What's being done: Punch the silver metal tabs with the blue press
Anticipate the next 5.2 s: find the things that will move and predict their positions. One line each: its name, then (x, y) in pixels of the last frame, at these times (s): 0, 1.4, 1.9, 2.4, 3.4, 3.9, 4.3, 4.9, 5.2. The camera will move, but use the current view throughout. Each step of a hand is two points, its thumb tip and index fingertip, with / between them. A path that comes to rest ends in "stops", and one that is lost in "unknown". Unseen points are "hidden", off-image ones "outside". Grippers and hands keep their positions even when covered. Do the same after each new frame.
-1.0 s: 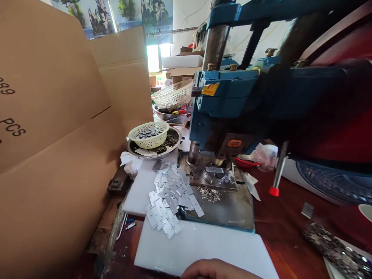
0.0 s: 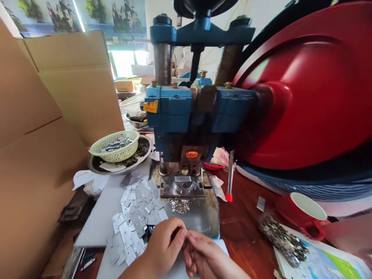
red plastic basket: hidden hidden hidden hidden hidden (92, 262) (92, 262) outside outside
handful of dark metal plates: hidden hidden hidden hidden hidden hidden hidden (140, 162) (155, 185)
left hand: (186, 228)/(185, 237) (149, 153)/(149, 151) (108, 147)/(118, 153) (113, 148)/(116, 150) (110, 149)/(114, 149) (111, 147)/(116, 150) (115, 147)/(119, 150) (87, 256)/(97, 249) (74, 246)/(86, 246)

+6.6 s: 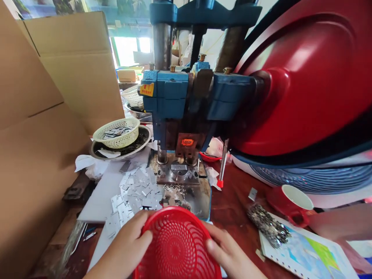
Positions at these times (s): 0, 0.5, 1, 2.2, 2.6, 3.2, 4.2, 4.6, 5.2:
red plastic basket: (177, 247) (210, 212) (233, 188) stops
left hand: (150, 228)/(159, 218) (177, 232)/(185, 215) (178, 231)/(183, 219) (174, 166)/(176, 166) (175, 163)/(177, 164) (174, 165)/(176, 164) (168, 191)/(172, 189) (149, 196)/(153, 192) (155, 184)/(153, 169)

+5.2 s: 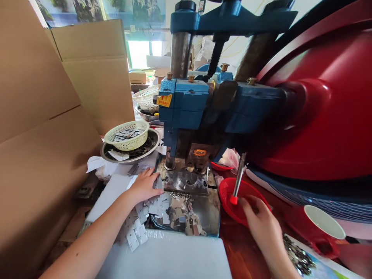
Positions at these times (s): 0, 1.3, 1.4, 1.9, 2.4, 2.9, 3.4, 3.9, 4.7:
silver metal tab: hidden (173, 199) (176, 201) (184, 201) (189, 176) (189, 172) (187, 174) stops
left hand: (162, 191)/(160, 174) (170, 202)/(172, 191) (172, 202)/(174, 192) (178, 206)/(179, 193) (184, 175)/(187, 174) (184, 173)/(188, 169) (179, 201)/(181, 199) (183, 199)/(185, 200) (180, 193)/(181, 194)
right hand: (239, 198)/(240, 198) (191, 179)/(186, 179) (187, 189)/(182, 185) (196, 207)/(189, 205) (194, 176)/(192, 176) (194, 173)/(191, 172) (205, 188)/(201, 188) (204, 188)/(200, 188) (204, 194)/(200, 192)

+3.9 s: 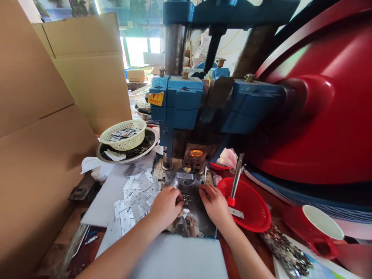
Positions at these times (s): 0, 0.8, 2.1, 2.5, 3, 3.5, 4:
left hand: (180, 200)/(181, 201) (177, 194)/(178, 195) (170, 179)/(175, 177) (174, 171)/(177, 169) (173, 172)/(177, 170) (175, 172)/(178, 170) (178, 171)/(180, 170)
right hand: (201, 188)/(197, 188) (201, 194)/(198, 192) (186, 179)/(184, 175) (188, 179)/(186, 174) (190, 179)/(188, 179) (187, 181)/(184, 176) (190, 181)/(186, 175)

